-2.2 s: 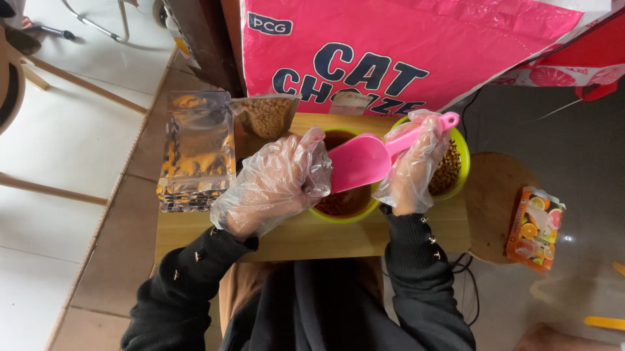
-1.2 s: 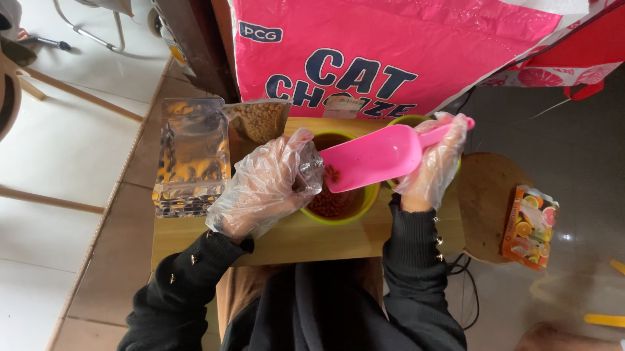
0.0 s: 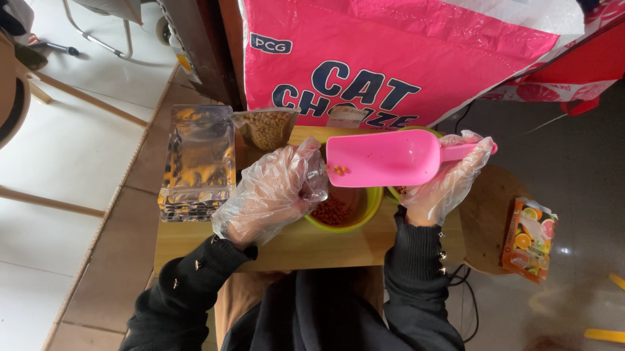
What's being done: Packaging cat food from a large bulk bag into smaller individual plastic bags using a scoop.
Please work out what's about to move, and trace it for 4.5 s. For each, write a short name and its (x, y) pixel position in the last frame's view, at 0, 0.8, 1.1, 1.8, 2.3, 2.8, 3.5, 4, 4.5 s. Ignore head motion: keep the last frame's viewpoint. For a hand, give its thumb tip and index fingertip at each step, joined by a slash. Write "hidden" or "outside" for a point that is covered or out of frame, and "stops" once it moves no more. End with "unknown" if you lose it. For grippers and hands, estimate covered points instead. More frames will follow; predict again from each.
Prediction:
pink plastic scoop: (402, 158) (402, 159) (406, 164) (386, 167) (365, 168) (371, 163) (382, 161) (407, 155) (403, 155)
right hand: (494, 155)/(468, 146) (492, 157)/(468, 140) (491, 159)/(470, 138) (450, 146)/(438, 134) (393, 147)/(384, 138) (407, 129)/(401, 130) (425, 127)/(430, 132) (462, 145)/(468, 141) (446, 141)/(464, 134)

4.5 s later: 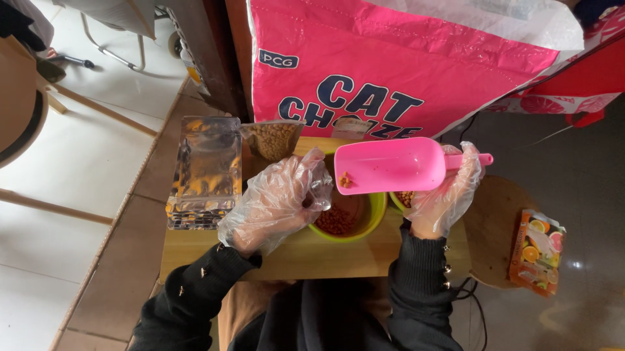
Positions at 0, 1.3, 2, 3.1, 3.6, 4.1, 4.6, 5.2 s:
pink plastic scoop: (406, 165) (406, 171) (411, 165) (376, 172) (378, 176) (375, 175) (380, 175) (407, 166)
right hand: (449, 151)/(466, 145) (453, 162)/(468, 151) (478, 151)/(479, 149) (430, 142)/(424, 138) (427, 141)/(416, 136) (425, 140)/(413, 139) (432, 138)/(422, 140) (489, 154)/(465, 148)

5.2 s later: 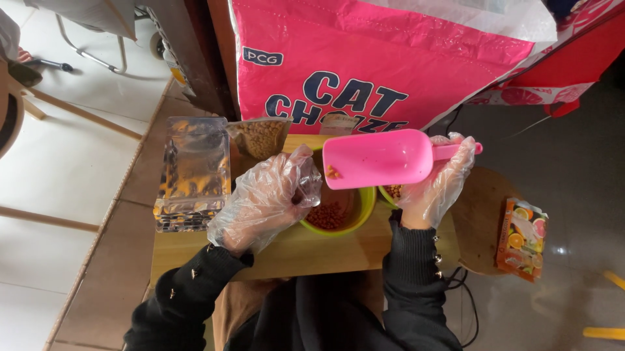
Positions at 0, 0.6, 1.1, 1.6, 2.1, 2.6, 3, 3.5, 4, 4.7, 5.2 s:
pink plastic scoop: (394, 158) (390, 165) (378, 169) (340, 153) (357, 162) (374, 167) (384, 170) (393, 161) (390, 160) (393, 166) (395, 165)
left hand: (314, 197)/(307, 163) (315, 201)/(307, 162) (313, 198)/(305, 155) (303, 196)/(298, 142) (306, 199)/(303, 143) (309, 204)/(304, 145) (307, 204)/(302, 144) (310, 202)/(307, 149) (312, 193)/(307, 146) (311, 201)/(304, 159) (314, 201)/(306, 163)
right hand: (472, 143)/(449, 138) (479, 151)/(456, 146) (416, 136)/(417, 126) (360, 118)/(348, 115) (389, 119)/(383, 123) (421, 131)/(416, 132) (441, 138)/(432, 140) (466, 145)/(449, 140) (469, 145)/(450, 141) (474, 146)/(454, 147) (480, 149)/(456, 147)

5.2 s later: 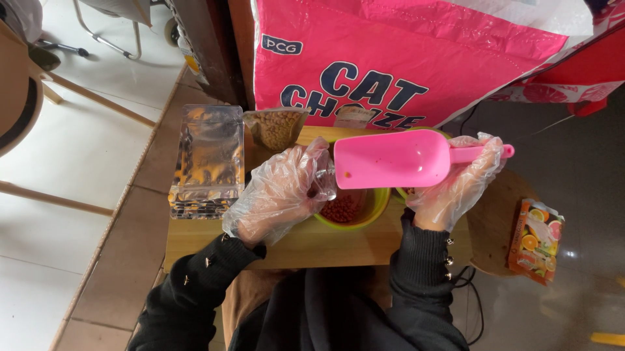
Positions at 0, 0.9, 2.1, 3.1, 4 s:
pink plastic scoop: (414, 160) (415, 168) (430, 147) stops
clear-front foil zip pouch: (322, 179) (321, 178) (295, 166) (368, 159) (361, 139)
left hand: (329, 194)/(322, 155) (323, 189)/(325, 150) (322, 171)/(281, 116) (390, 164)/(394, 132) (370, 100)/(375, 86)
right hand: (505, 147)/(479, 144) (510, 156)/(490, 148) (438, 135)/(475, 111) (354, 168)/(360, 125) (338, 181)/(349, 151)

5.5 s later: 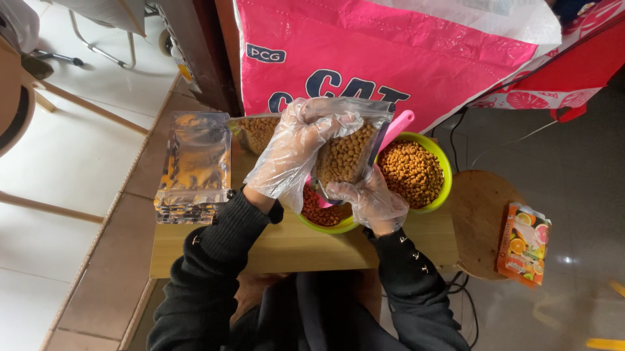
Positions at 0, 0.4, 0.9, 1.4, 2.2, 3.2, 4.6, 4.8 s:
clear-front foil zip pouch: (348, 151) (343, 152) (339, 150) (343, 156) (339, 148) (330, 162) stops
left hand: (361, 122)/(365, 117) (344, 121)/(351, 119) (342, 109)/(355, 97) (347, 116)/(350, 114) (367, 117)/(372, 104) (360, 145)/(361, 125) (354, 145)/(351, 123) (358, 146)/(354, 125)
right hand: (333, 182)/(332, 162) (326, 198)/(327, 166) (324, 208)/(325, 153) (343, 187)/(336, 163) (373, 122)/(377, 111) (355, 141)/(359, 142) stops

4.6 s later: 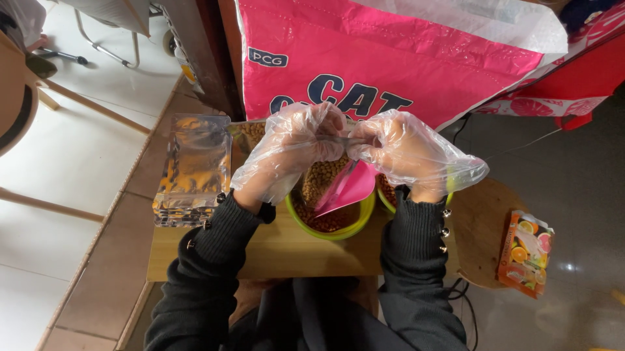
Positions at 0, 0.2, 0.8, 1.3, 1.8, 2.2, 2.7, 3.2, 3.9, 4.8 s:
clear-front foil zip pouch: (324, 172) (324, 173) (324, 173) (322, 174) (324, 173) (326, 175) (326, 176) (326, 174) (326, 176) (341, 177)
left hand: (351, 153)/(348, 131) (355, 155)/(351, 134) (350, 157)/(348, 137) (351, 157)/(353, 138) (353, 161)/(353, 141) (353, 147)/(351, 137) (356, 120)/(355, 130) (334, 103)/(338, 135) (322, 148)/(333, 139) (350, 156)/(331, 150)
right hand: (360, 151)/(354, 150) (357, 151)/(354, 150) (358, 152)/(363, 155) (355, 152)/(355, 155) (357, 152)/(355, 152) (352, 155)/(356, 156) (359, 153)/(357, 153) (353, 152)/(370, 156) (357, 157)/(357, 156) (350, 164)/(352, 156)

